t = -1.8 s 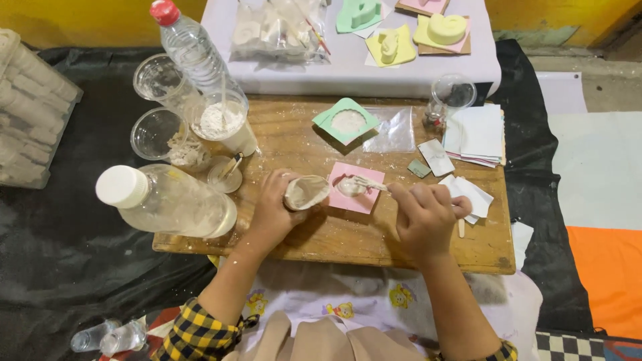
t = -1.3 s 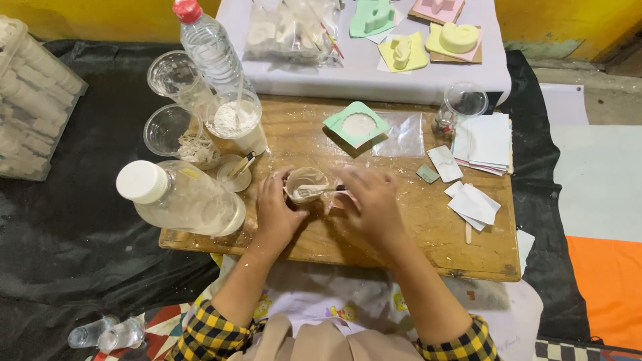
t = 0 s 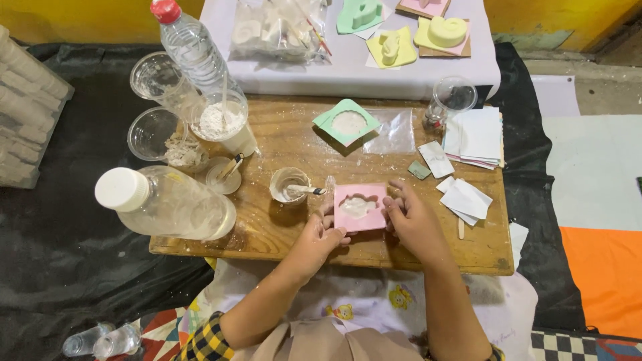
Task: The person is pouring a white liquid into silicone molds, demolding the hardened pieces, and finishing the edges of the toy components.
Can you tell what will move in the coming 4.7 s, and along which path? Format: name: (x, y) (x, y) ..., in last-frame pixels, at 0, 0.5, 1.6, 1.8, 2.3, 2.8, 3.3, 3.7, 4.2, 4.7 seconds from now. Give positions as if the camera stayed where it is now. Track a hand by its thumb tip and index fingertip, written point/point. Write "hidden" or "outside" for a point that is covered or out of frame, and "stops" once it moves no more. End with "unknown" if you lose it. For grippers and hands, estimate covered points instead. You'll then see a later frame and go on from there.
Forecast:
small plaster mixing cup: (290, 187) (290, 187) (290, 187) (290, 187) (290, 187) (305, 203) (305, 209) stops
pink square silicone mold: (360, 207) (362, 207) (361, 191) stops
wide clear water bottle: (175, 204) (175, 204) (175, 204) (175, 204) (175, 204) (175, 204) (175, 204) (178, 206) (205, 256) (221, 279)
left hand: (344, 232)/(333, 205) (347, 234)/(335, 202) (348, 224)/(339, 195) (351, 226)/(341, 189) (301, 210)/(262, 187) (312, 230)/(274, 188) (311, 262)/(259, 242) (219, 216)/(127, 207) (241, 261)/(183, 238) (242, 293)/(202, 258)
right hand: (389, 201)/(390, 183) (393, 197)/(383, 189) (387, 194)/(383, 183) (393, 194)/(390, 180) (392, 197)/(396, 176) (397, 193)/(407, 171) (412, 192)/(422, 173) (345, 205)/(339, 192) (203, 283)/(198, 255) (255, 298)/(237, 275)

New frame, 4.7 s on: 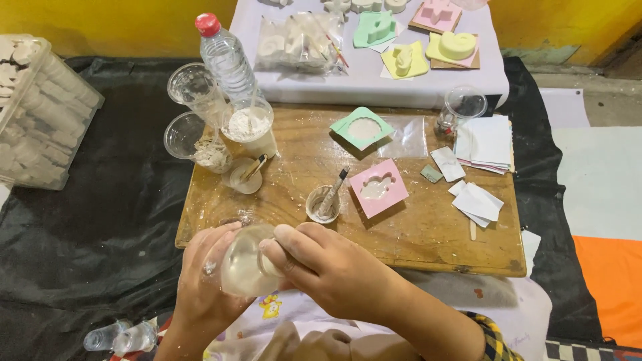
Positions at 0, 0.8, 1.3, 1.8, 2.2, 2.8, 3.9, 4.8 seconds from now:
wide clear water bottle: (248, 261) (275, 302) (259, 238) (246, 232) (244, 233) (241, 233) (212, 195) (198, 200)
white bottle cap: hidden (329, 292) (314, 270) (305, 261) (305, 261) (305, 262) (307, 171) (166, 168)
left hand: (269, 273)/(235, 237) (267, 330)/(292, 260) (263, 257)/(267, 203) (256, 238)/(276, 194) (251, 240)/(279, 194) (253, 243)/(281, 194) (246, 212)/(174, 179) (236, 209)/(169, 184)
right hand: (287, 269)/(270, 248) (328, 318)/(328, 308) (316, 283)/(314, 237) (311, 266)/(310, 222) (311, 266)/(309, 221) (311, 266)/(308, 221) (308, 188)/(290, 150) (151, 203)/(185, 157)

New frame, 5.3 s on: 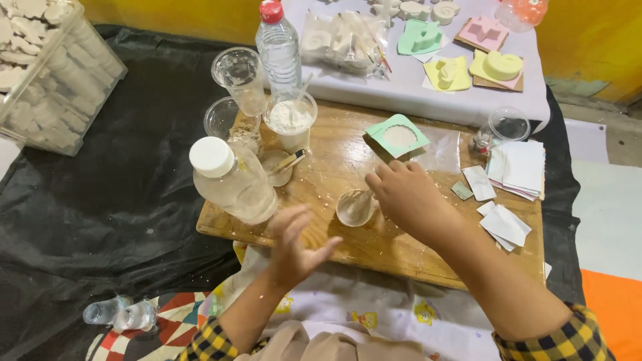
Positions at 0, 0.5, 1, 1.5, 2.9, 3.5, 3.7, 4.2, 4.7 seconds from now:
left hand: (340, 242)/(312, 215) (362, 232)/(352, 179) (366, 234)/(353, 182) (366, 233)/(352, 184) (366, 234)/(353, 190) stops
right hand: (386, 201)/(380, 187) (372, 202)/(369, 200) (381, 215)/(382, 216) (389, 202)/(387, 207) (387, 205)/(384, 216) (383, 209)/(381, 220) (384, 197)/(379, 207) (384, 192)/(377, 205) (384, 199)/(375, 208)

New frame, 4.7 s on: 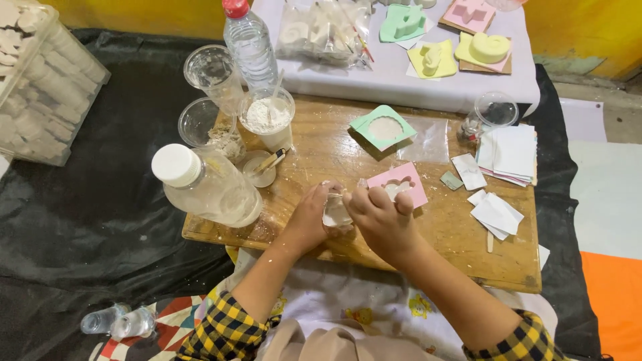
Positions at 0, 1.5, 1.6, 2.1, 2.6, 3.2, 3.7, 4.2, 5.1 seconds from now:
clear plastic spoon: (275, 95) (275, 95) (275, 95) (275, 95) (275, 95) (275, 95) (271, 102) (282, 100) (309, 103)
left hand: (351, 232)/(339, 190) (343, 221)/(337, 189) (347, 227)/(337, 187) (349, 228)/(335, 187) (351, 231)/(334, 186) (347, 223)/(326, 183) stops
right hand: (368, 198)/(359, 207) (346, 226)/(341, 225) (357, 214)/(349, 210) (361, 218)/(350, 216) (361, 209)/(352, 208) (348, 188)/(349, 186) (269, 76)/(273, 95) (309, 71)/(293, 84) (364, 87)/(345, 90)

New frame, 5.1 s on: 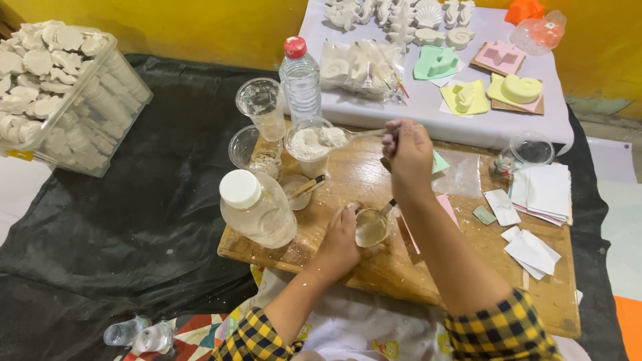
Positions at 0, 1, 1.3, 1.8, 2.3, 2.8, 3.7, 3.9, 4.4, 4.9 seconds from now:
black-tipped stirring stick: (380, 215) (380, 215) (380, 215) (380, 215) (375, 216) (384, 225) (369, 222) (384, 234) stops
clear plastic spoon: (353, 135) (398, 217) (423, 195) (328, 130) (332, 137) stops
right hand: (409, 124)/(391, 126) (433, 207)/(416, 216) (461, 183)/(441, 191) (347, 118)/(336, 127) (383, 211)/(388, 195) (406, 220)/(405, 228) (395, 215)/(389, 227) (415, 220)/(407, 236) (417, 221)/(405, 235) (418, 226)/(408, 239)

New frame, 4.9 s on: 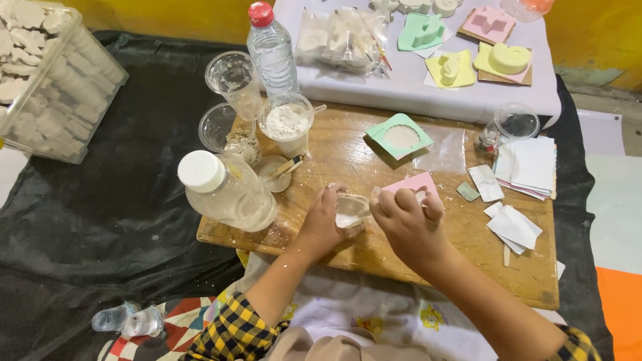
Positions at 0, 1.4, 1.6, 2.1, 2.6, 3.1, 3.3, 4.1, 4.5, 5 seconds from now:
black-tipped stirring stick: (364, 215) (355, 197) (360, 200) stops
clear plastic spoon: (308, 113) (308, 113) (308, 113) (308, 113) (304, 109) (311, 105) (316, 105) (376, 195) (395, 153) (313, 105)
right hand: (398, 204)/(389, 217) (393, 198)/(381, 206) (390, 215)/(378, 219) (335, 145)/(342, 107) (328, 89)/(312, 102) (350, 87)/(331, 96) (367, 88)/(348, 95) (412, 179)/(400, 195) (439, 135)/(422, 146) (320, 107)/(328, 72)

